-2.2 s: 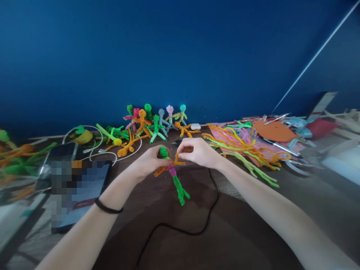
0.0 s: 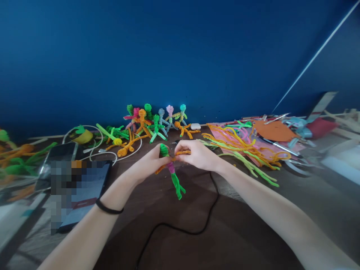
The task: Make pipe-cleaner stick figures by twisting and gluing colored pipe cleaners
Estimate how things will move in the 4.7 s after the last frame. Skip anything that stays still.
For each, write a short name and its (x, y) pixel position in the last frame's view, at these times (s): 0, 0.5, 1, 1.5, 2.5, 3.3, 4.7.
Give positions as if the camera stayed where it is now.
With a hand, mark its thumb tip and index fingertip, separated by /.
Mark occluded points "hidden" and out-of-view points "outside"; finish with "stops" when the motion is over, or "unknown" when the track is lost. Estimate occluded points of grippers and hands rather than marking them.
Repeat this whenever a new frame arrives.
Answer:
green, pink and orange pipe-cleaner figure: (171, 168) (170, 168) (169, 167) (167, 159) (165, 167) (164, 170) (162, 159)
left hand: (176, 158)/(170, 157) (175, 157)/(170, 156) (174, 157)/(167, 153) (169, 150)/(161, 148) (169, 158)/(165, 154) (169, 161)/(167, 153) (164, 149)/(159, 145)

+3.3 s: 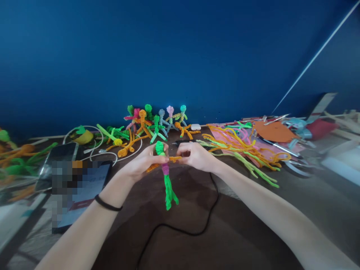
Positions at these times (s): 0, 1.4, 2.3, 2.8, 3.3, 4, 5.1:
green, pink and orange pipe-cleaner figure: (165, 170) (163, 158) (168, 176) (166, 167) (166, 164) (167, 168) (161, 165)
left hand: (170, 161)/(167, 153) (165, 150)/(160, 145) (175, 168)/(172, 162) (175, 158)/(167, 152) (172, 154)/(166, 151) (177, 159)/(167, 154) (171, 156)/(161, 153)
right hand: (174, 161)/(177, 162) (174, 155)/(174, 155) (181, 156)/(181, 159) (180, 160)/(181, 162) (175, 166)/(176, 169) (182, 154)/(181, 157) (174, 157)/(173, 159)

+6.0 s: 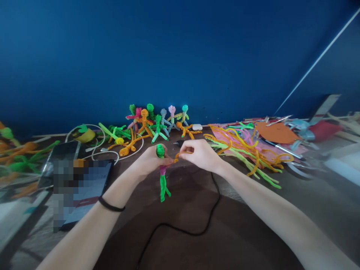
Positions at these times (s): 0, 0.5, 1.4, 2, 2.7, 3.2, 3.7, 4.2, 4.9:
left hand: (176, 161)/(166, 155) (172, 155)/(160, 150) (176, 165)/(165, 158) (176, 162)/(167, 156) (174, 154)/(162, 151) (172, 156)/(167, 152) (171, 155)/(165, 153) (173, 158)/(162, 152) (175, 164)/(168, 159)
right hand: (180, 156)/(182, 157) (175, 155)/(178, 157) (179, 162)/(179, 163) (180, 157)/(181, 161) (175, 162)/(178, 164) (176, 162)/(173, 157) (173, 164)/(175, 162) (175, 163)/(175, 164) (177, 158)/(177, 161)

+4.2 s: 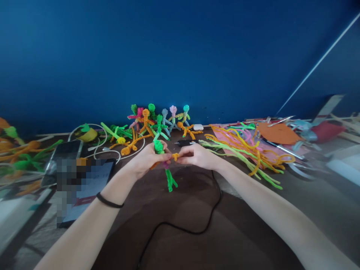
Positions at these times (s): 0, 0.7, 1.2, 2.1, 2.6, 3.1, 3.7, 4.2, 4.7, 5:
green, pink and orange pipe-cleaner figure: (166, 164) (166, 171) (164, 159) (167, 169) (168, 171) (172, 166) (176, 161) (177, 160) (174, 160) (170, 157)
left hand: (175, 156)/(164, 151) (177, 163)/(169, 158) (172, 149)/(162, 148) (178, 159)/(169, 154) (180, 162)/(172, 160) (182, 156)/(172, 150) (181, 154)/(176, 156) (182, 153)/(177, 157) (176, 153)/(176, 157) (171, 149)/(172, 151)
right hand: (177, 162)/(177, 163) (178, 157)/(179, 160) (178, 153)/(176, 156) (177, 160)/(179, 160) (182, 156)/(181, 157) (179, 153)/(183, 152) (183, 148)/(187, 147) (184, 146)/(186, 147) (180, 147)/(180, 147) (177, 151)/(173, 149)

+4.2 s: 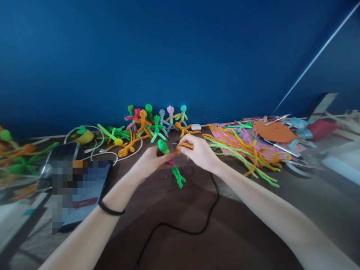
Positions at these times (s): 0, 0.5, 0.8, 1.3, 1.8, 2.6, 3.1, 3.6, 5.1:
green, pink and orange pipe-cleaner figure: (172, 162) (169, 163) (165, 159) (164, 156) (168, 173) (165, 164) (167, 161) (169, 166) (172, 164)
left hand: (176, 155)/(172, 159) (171, 156)/(172, 159) (166, 152)/(166, 154) (165, 148)/(163, 148) (173, 164)/(173, 162) (169, 156)/(168, 159) (169, 153)/(168, 154) (171, 159)/(169, 160) (176, 156)/(175, 158)
right hand: (179, 148)/(181, 149) (175, 149)/(175, 149) (171, 153)/(168, 151) (174, 156)/(170, 160) (180, 154)/(170, 153) (170, 162)/(169, 166) (174, 157)/(174, 163) (175, 161)/(178, 164) (177, 149)/(182, 151)

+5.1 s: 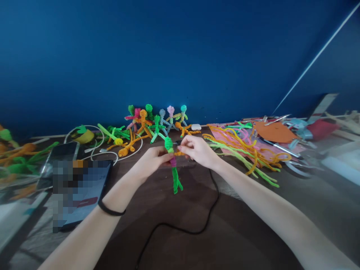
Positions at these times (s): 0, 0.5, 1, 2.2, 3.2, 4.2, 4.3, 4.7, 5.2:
green, pink and orange pipe-cleaner figure: (173, 162) (169, 160) (166, 155) (167, 161) (167, 157) (170, 162) (170, 162) (172, 157) (171, 155)
left hand: (177, 154)/(176, 157) (172, 151)/(170, 160) (168, 145)/(166, 152) (171, 153)/(168, 161) (172, 150)/(172, 155) (175, 154)/(172, 158) (176, 154)/(172, 160) (170, 149)/(172, 150) (169, 149)/(171, 148)
right hand: (178, 148)/(183, 150) (176, 150)/(174, 153) (174, 152)/(168, 154) (173, 153)/(172, 156) (174, 162)/(174, 160) (178, 152)/(178, 153) (177, 152)/(177, 154) (177, 150)/(172, 150) (174, 152)/(170, 152)

